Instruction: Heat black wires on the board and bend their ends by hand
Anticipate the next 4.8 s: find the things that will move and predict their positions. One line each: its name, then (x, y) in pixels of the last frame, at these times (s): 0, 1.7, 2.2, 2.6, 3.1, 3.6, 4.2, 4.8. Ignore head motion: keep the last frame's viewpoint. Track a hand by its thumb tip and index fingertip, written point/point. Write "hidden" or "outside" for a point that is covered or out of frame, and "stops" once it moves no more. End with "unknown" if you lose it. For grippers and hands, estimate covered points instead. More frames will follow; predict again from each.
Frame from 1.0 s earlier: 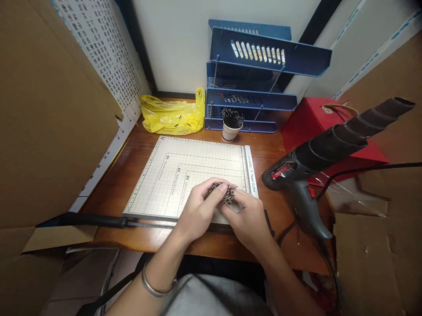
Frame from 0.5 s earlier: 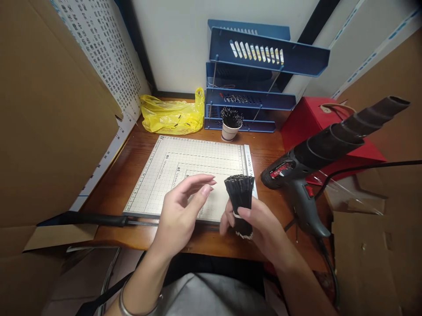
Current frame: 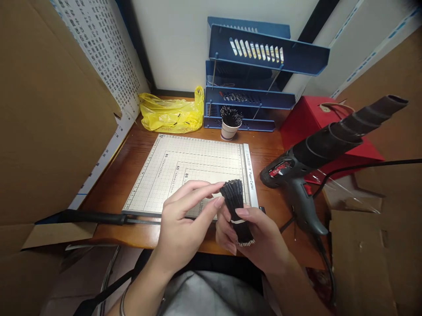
bundle of black wires: (237, 212) (198, 132) (206, 134) stops
single black wire: hidden hidden (206, 201) (231, 206) (233, 209) (232, 209) (230, 214) (228, 210)
right hand: (235, 209)/(233, 230) (194, 132)/(198, 129) unknown

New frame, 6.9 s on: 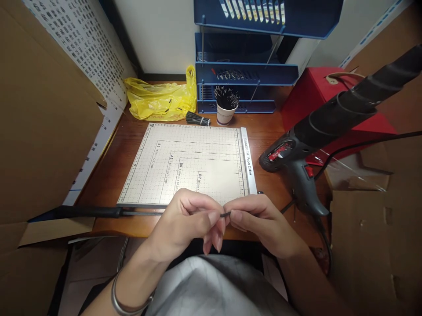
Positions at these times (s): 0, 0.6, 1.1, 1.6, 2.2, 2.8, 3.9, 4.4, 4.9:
single black wire: (226, 214) (222, 206) (227, 205) (225, 203) (222, 205) (222, 206) (230, 194) (225, 204) (223, 203)
left hand: (227, 213)/(226, 231) (221, 202)/(220, 220) (225, 206)/(229, 223) (225, 205)/(238, 217) (218, 212)/(222, 228) (222, 210)/(215, 231) (214, 198)/(218, 221) (218, 206)/(218, 228) (220, 201)/(218, 223)
right hand: (226, 214)/(222, 242) (223, 210)/(215, 231) (231, 206)/(225, 218) (235, 205)/(221, 205) (233, 207)/(219, 204) (224, 207)/(223, 231) (243, 230)/(231, 206) (231, 209)/(222, 218) (225, 205)/(221, 221)

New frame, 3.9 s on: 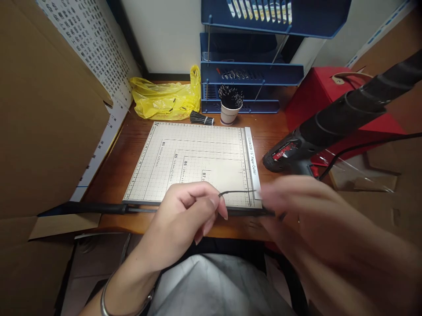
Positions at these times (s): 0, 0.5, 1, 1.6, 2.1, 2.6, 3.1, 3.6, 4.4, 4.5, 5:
single black wire: (236, 191) (232, 201) (229, 201) (228, 201) (224, 204) (221, 206) (230, 191) (226, 190) stops
left hand: (220, 195)/(224, 218) (224, 203)/(224, 224) (226, 198)/(224, 220) (226, 202)/(235, 219) (221, 204)/(216, 224) (220, 208)/(209, 227) (216, 197)/(217, 194) (214, 195)/(221, 192) (212, 194)/(221, 200) (212, 194)/(220, 198) (216, 192)/(221, 190)
right hand: (250, 227)/(239, 203) (238, 206)/(228, 214) (232, 203)/(227, 218) (234, 207)/(231, 220) (232, 212)/(227, 229) (227, 212)/(222, 231) (231, 197)/(226, 210) (228, 197)/(219, 208) (229, 198)/(223, 213) (228, 198)/(222, 213) (228, 193)/(225, 210)

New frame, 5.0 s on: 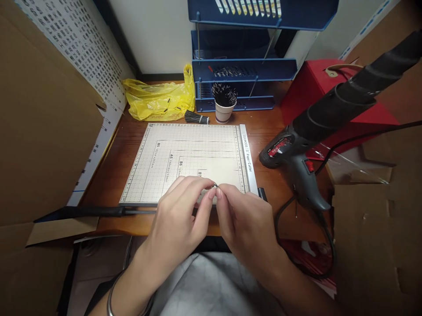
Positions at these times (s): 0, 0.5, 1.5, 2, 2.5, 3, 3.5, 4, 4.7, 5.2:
single black wire: (217, 187) (217, 194) (217, 182) (220, 183) (242, 168) (242, 183) (225, 187) (222, 190) (222, 192) (212, 185)
left hand: (209, 192)/(214, 189) (205, 187)/(204, 206) (202, 188)/(212, 186) (207, 182)/(214, 189) (203, 176)/(208, 179) (212, 176)/(217, 177) (217, 184)/(226, 189) (216, 188)/(222, 193) (207, 181)/(213, 186) (210, 184)/(213, 190)
right hand: (221, 192)/(219, 209) (216, 197)/(212, 209) (221, 190)/(214, 201) (226, 190)/(220, 212) (244, 170)/(230, 175) (232, 183)/(221, 183) (224, 195)/(218, 209) (221, 199)/(213, 217) (217, 188)/(213, 194) (213, 189)/(207, 204)

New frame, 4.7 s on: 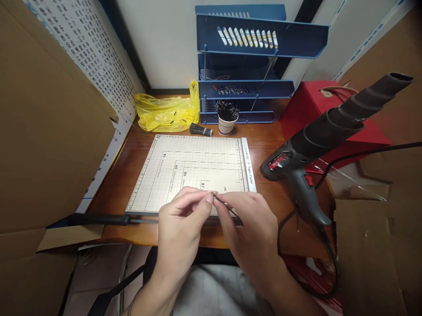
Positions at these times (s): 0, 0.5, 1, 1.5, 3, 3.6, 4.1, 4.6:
single black wire: (225, 205) (216, 197) (219, 202) (217, 206) (219, 200) (219, 199) (219, 200) (223, 213)
left hand: (212, 193)/(216, 198) (215, 196)/(217, 203) (217, 201)/(222, 205) (214, 205)/(219, 210) (212, 203)/(216, 204) (210, 202)/(216, 202) (214, 202)/(218, 210) (214, 212)/(217, 228)
right hand: (220, 200)/(217, 207) (217, 202)/(211, 215) (221, 204)/(226, 226) (219, 209)/(218, 222) (223, 204)/(218, 217) (223, 204)/(218, 214) (222, 206)/(216, 216) (223, 215)/(222, 234)

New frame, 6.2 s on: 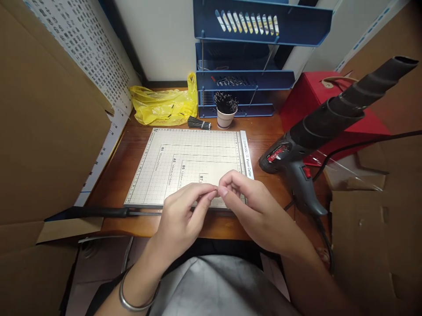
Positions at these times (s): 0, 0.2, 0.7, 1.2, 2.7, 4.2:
single black wire: (217, 190) (216, 191) (214, 195) (212, 197) (215, 201) (217, 210)
left hand: (211, 194)/(219, 194) (210, 195)/(216, 197) (210, 201)/(213, 210) (204, 202)/(211, 210) (205, 210)/(214, 204) (205, 215)/(214, 211)
right hand: (221, 188)/(220, 201) (219, 189)/(222, 204) (213, 197)/(221, 213) (212, 201)/(215, 210) (219, 202)/(220, 222) (219, 212)/(228, 230)

